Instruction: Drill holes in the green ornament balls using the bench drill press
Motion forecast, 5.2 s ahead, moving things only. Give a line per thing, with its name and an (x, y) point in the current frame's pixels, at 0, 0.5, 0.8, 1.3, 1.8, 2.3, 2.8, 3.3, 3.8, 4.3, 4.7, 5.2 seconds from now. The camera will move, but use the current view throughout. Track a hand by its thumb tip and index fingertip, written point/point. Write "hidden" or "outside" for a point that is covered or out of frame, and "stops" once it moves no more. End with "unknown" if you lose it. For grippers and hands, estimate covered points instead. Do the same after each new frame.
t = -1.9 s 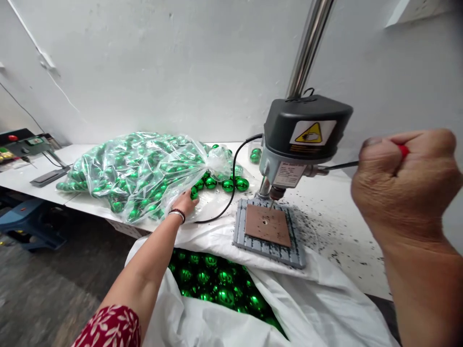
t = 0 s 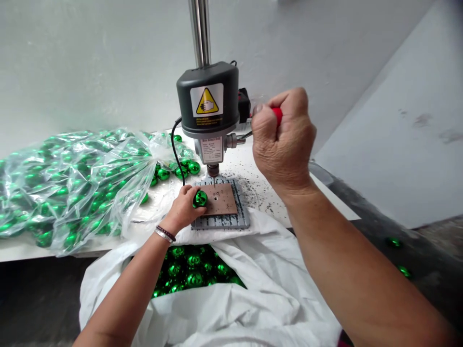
green ornament ball: (200, 199) (204, 196) (207, 196) (214, 194) (216, 194) (217, 194) (218, 194) (218, 194) (210, 258) stops
green ornament ball: (144, 199) (144, 199) (144, 199) (144, 199) (144, 199) (144, 199) (144, 199) (144, 199) (144, 199) (151, 196) (181, 197) (207, 194)
drill press lever with red knob: (276, 116) (275, 115) (275, 116) (274, 117) (277, 126) (275, 143) (272, 161) (276, 137) (278, 119) (278, 121) (276, 122) (274, 123)
left hand: (203, 209)/(201, 188) (205, 191)/(207, 189) (213, 194)/(213, 190) (221, 200)/(213, 185) (223, 200)/(215, 185) (223, 201)/(216, 186) (223, 201)/(216, 187) (223, 202)/(219, 190) (157, 209)/(159, 209) (159, 199)/(155, 191) (185, 198)/(181, 189) (210, 195)/(207, 186)
right hand: (259, 104)/(263, 115) (257, 105)/(263, 114) (259, 104)/(263, 114) (256, 106)/(263, 117) (257, 117)/(263, 124) (260, 135)/(264, 139) (257, 154)/(262, 157) (258, 134)/(263, 139) (258, 116)/(264, 120) (258, 116)/(263, 121) (256, 114)/(265, 120) (259, 112)/(262, 120)

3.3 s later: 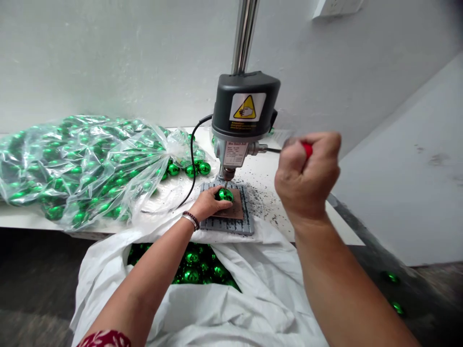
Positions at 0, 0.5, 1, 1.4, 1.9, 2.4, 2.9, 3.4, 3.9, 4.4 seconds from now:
green ornament ball: (225, 197) (209, 257) (209, 257) (209, 257) (209, 257) (209, 257) (209, 257) (209, 257) (209, 257) hidden
green ornament ball: (153, 189) (153, 189) (161, 187) (193, 194) (215, 195) (218, 194) (218, 196) (225, 196) stops
drill press lever with red knob: (307, 150) (310, 133) (311, 135) (309, 135) (307, 136) (308, 135) (308, 135) (306, 135) (311, 136) (315, 138)
left hand: (232, 205)/(228, 193) (166, 201)/(167, 202) (168, 192)/(164, 184) (197, 195)/(192, 186) (220, 196)/(216, 187) (225, 200)/(219, 186) (225, 203)/(221, 187) (232, 203)/(227, 186) (233, 203)/(228, 189) (232, 205)/(228, 193)
right hand: (289, 145)/(292, 150) (290, 127)/(295, 132) (292, 127)/(295, 133) (292, 125)/(297, 132) (295, 123)/(294, 132) (295, 123)/(296, 131) (298, 123)/(296, 131) (288, 123)/(297, 131) (293, 125)/(298, 134) (292, 131)/(298, 136)

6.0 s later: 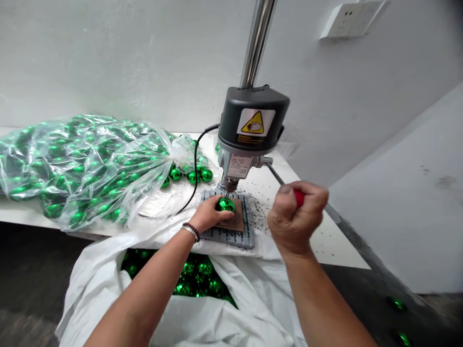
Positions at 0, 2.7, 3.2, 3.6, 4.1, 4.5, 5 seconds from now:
drill press lever with red knob: (298, 198) hidden hidden hidden (318, 131) (319, 129) (315, 130)
clear plastic bag of green balls: (87, 171) hidden hidden (89, 166) (78, 152) (80, 161) (86, 168)

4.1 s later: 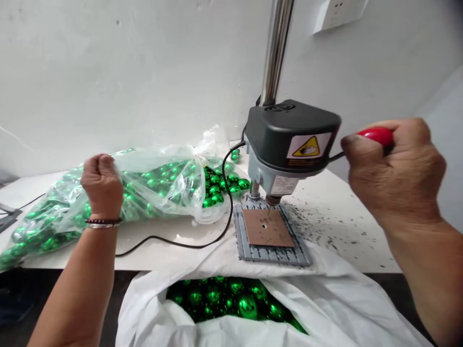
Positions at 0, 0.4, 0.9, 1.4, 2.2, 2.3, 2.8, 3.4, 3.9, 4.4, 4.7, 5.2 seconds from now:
green ornament ball: hidden hidden (217, 215) (217, 215) (240, 250) (242, 249) (239, 239) (244, 231) (247, 217) (255, 217) (261, 221) (265, 223)
clear plastic bag of green balls: (119, 198) (116, 201) (124, 209) stops
left hand: (102, 161)/(110, 161) (117, 227)/(117, 228) (227, 235)/(226, 218) (195, 274)/(204, 274) (237, 244)/(237, 235) (247, 247)/(240, 232) (242, 255)/(240, 228) (255, 242)/(246, 221) (253, 215)/(244, 209) (266, 219)/(253, 209) (272, 228)/(258, 211) (277, 232)/(261, 211)
right hand: (344, 135)/(353, 139) (348, 133)/(354, 139) (347, 135)/(352, 138) (343, 138)/(351, 137) (352, 137)/(352, 136) (348, 138)/(350, 136) (348, 137)/(356, 137) (349, 137)/(355, 137) (346, 137)/(358, 137) (352, 137)/(359, 133) (351, 138)/(355, 133) (357, 128)/(359, 137)

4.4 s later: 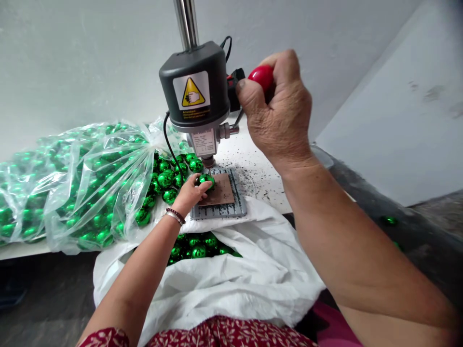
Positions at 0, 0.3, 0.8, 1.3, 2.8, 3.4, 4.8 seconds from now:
green ornament ball: (206, 182) (211, 184) (214, 186) (215, 185) (214, 186) (199, 275) (199, 275)
green ornament ball: (170, 197) (170, 197) (170, 197) (170, 197) (170, 197) (170, 197) (207, 185)
drill press lever with red knob: (261, 79) (262, 78) (263, 73) (267, 117) (257, 168) (273, 110) (266, 111)
left hand: (211, 182)/(204, 175) (217, 189)/(209, 176) (220, 192)/(211, 176) (220, 192)/(214, 178) (220, 193)/(212, 178) (190, 209)/(188, 195) (211, 185)/(206, 179)
right hand: (241, 83)/(253, 79) (241, 84)/(252, 79) (246, 72)/(250, 83) (260, 104)/(259, 117) (245, 160)/(251, 161) (256, 105)/(257, 112) (248, 98)/(253, 110)

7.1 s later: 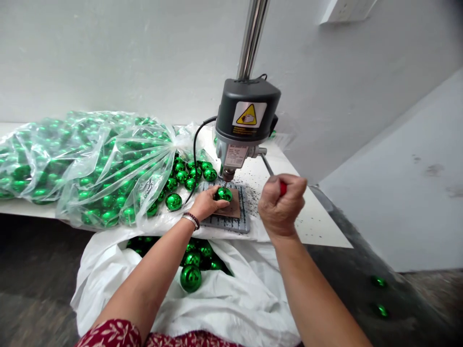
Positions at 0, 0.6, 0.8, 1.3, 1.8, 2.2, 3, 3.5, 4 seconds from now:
green ornament ball: (224, 196) (205, 231) (194, 245) stops
green ornament ball: (174, 201) (174, 201) (174, 200) (177, 199) (202, 192) (214, 189) (223, 196) stops
drill press lever with red knob: (282, 188) (310, 136) (310, 140) (308, 142) (307, 142) (305, 141) (305, 144) (305, 155) (293, 178)
left hand: (228, 204)/(224, 189) (202, 240)/(207, 218) (176, 201)/(178, 199) (178, 206)/(177, 193) (202, 188)/(201, 191) (222, 193)/(214, 181) (228, 202)/(224, 187) stops
right hand: (272, 178)/(275, 179) (293, 129)/(297, 137) (296, 134)/(297, 139) (292, 132)/(294, 139) (291, 130)/(295, 139) (290, 128)/(293, 138) (290, 130)/(291, 139) (292, 144)/(293, 152) (280, 168)/(282, 173)

